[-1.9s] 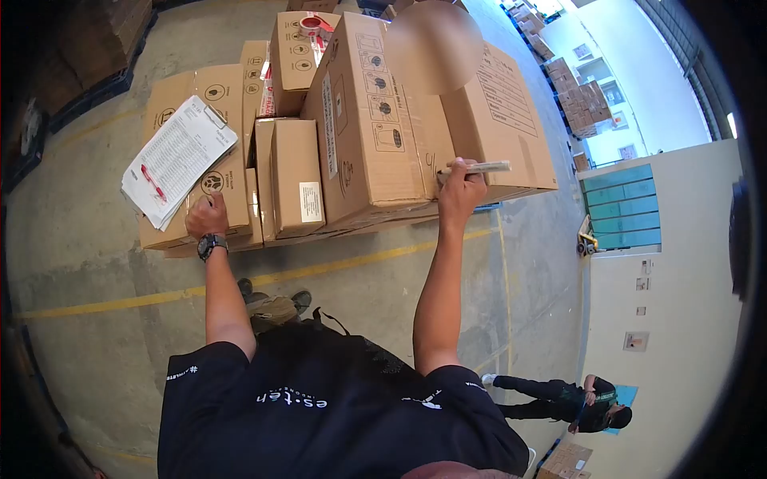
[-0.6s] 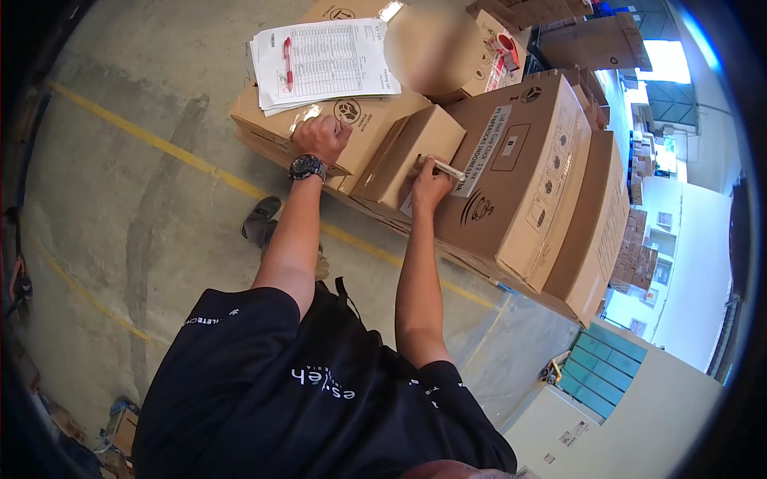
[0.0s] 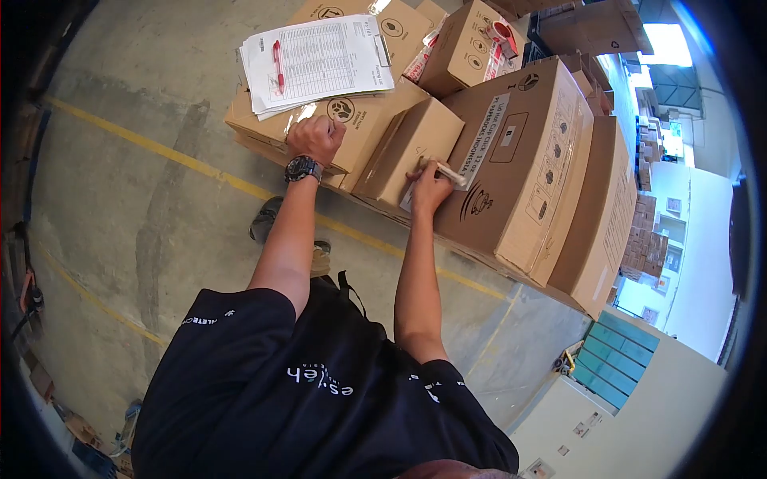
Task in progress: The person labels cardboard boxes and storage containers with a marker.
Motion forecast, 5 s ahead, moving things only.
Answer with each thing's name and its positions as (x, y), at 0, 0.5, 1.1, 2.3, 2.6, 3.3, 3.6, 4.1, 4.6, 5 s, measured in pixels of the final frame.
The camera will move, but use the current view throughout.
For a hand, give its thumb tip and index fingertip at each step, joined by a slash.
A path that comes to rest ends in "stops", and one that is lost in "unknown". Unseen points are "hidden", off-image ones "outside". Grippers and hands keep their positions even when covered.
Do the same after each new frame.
white marker pen: (448, 172) (447, 176) (351, 235) (235, 102) (226, 96) (221, 105) (213, 104) (201, 123) (232, 151) (237, 150)
left hand: (337, 118)/(326, 130) (338, 118)/(326, 129) (334, 155)/(324, 156) (79, 167)/(80, 186) (88, 71)/(89, 88) (107, 85)/(101, 105) (146, 30)/(139, 48) outside (346, 32)/(350, 42) (344, 31)/(346, 48)
right hand: (431, 157)/(424, 161) (433, 163)/(429, 162) (346, 217)/(356, 212) (239, 103)/(248, 104) (234, 92)/(242, 93) (232, 104)/(239, 103) (223, 101)/(235, 95) (212, 113)/(214, 126) (243, 159)/(252, 166) (239, 159)/(247, 167)

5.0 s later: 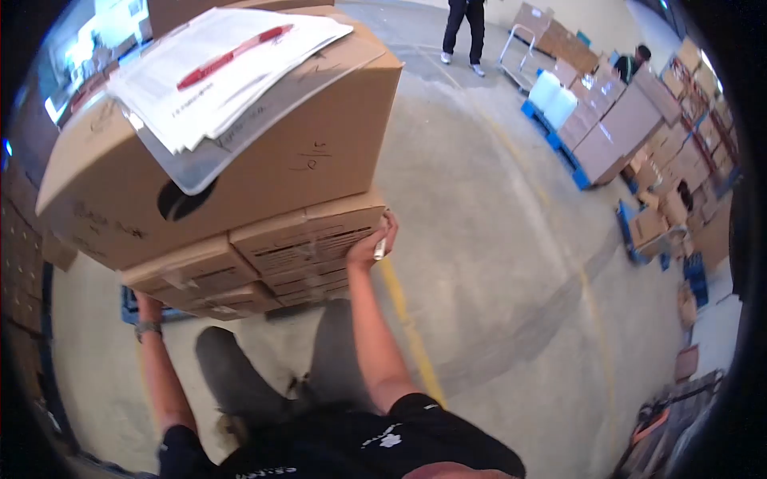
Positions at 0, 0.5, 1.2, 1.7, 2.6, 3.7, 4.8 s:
white marker pen: (380, 249) (381, 253) (302, 298) (205, 319) (223, 318) (277, 293) (257, 347)
left hand: (137, 282)/(157, 268) (146, 294)/(157, 278) (36, 253)/(36, 234) (61, 152)/(58, 171) (61, 162)/(61, 179) (69, 161)/(70, 170) (71, 158)/(68, 155)
right hand: (388, 223)/(386, 213) (384, 230)/(387, 218) (293, 286)/(303, 263) (192, 295)/(191, 289) (212, 291)/(207, 291) (256, 267)/(260, 264) (239, 330)/(241, 325)

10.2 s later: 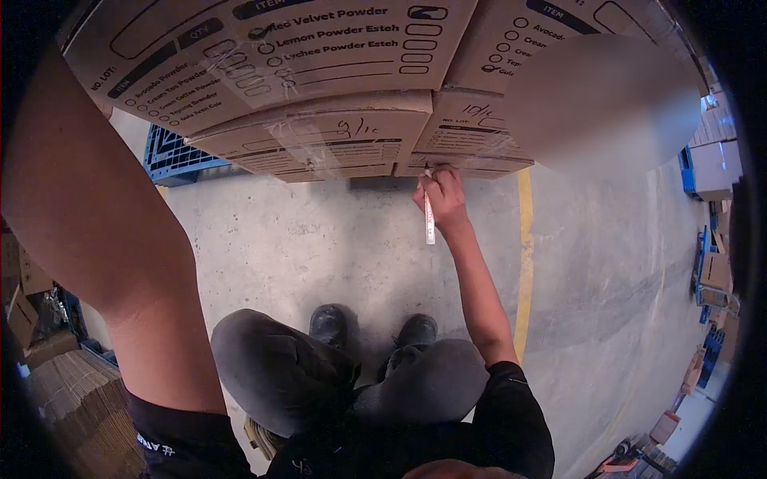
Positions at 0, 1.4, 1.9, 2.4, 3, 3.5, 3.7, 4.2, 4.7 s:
white marker pen: (429, 210) (378, 210) (382, 210) (394, 215) (406, 258) (143, 192) (100, 134) (83, 89) (94, 82)
right hand: (421, 184)/(424, 176) (368, 185)/(364, 177) (372, 189)/(369, 177) (378, 195)/(376, 184) (350, 242)/(343, 231) (135, 185)/(129, 171) (93, 132)/(99, 114) (84, 79)/(80, 68) (97, 70)/(92, 61)

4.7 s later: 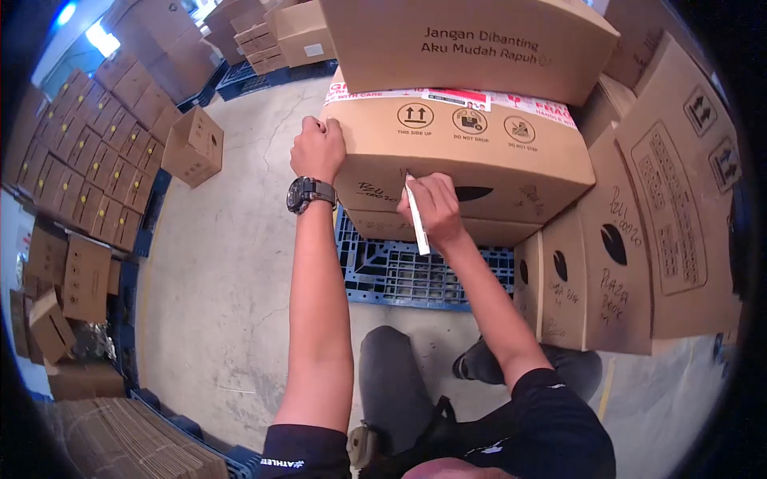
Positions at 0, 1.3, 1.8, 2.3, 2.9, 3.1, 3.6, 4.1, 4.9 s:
white marker pen: (416, 217) (452, 254) (438, 255) (448, 256) (451, 257) (453, 257) (481, 227) (490, 145) (488, 33)
right hand: (409, 194)/(412, 180) (445, 231)/(449, 224) (430, 241)/(434, 229) (438, 242)/(440, 232) (445, 242)/(447, 233) (446, 243)/(451, 237) (456, 189)/(455, 181) (455, 9)/(462, 1) (462, 10)/(465, 5)

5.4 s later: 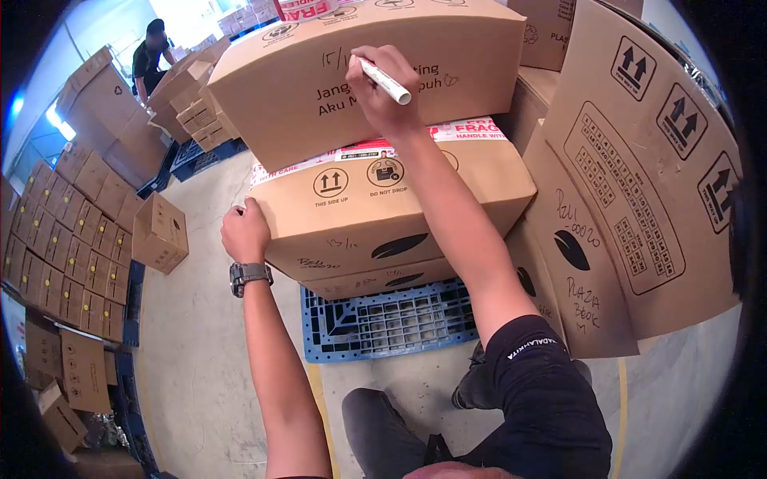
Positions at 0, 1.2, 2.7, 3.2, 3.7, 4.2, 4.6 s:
white marker pen: (382, 80) (384, 169) (387, 160) (385, 162) (391, 176) (402, 173) hidden
right hand: (350, 62)/(356, 60) (357, 155)/(358, 143) (366, 156)/(375, 143) (372, 155)/(378, 142) (391, 174)/(392, 151) (401, 167)/(411, 144) unknown

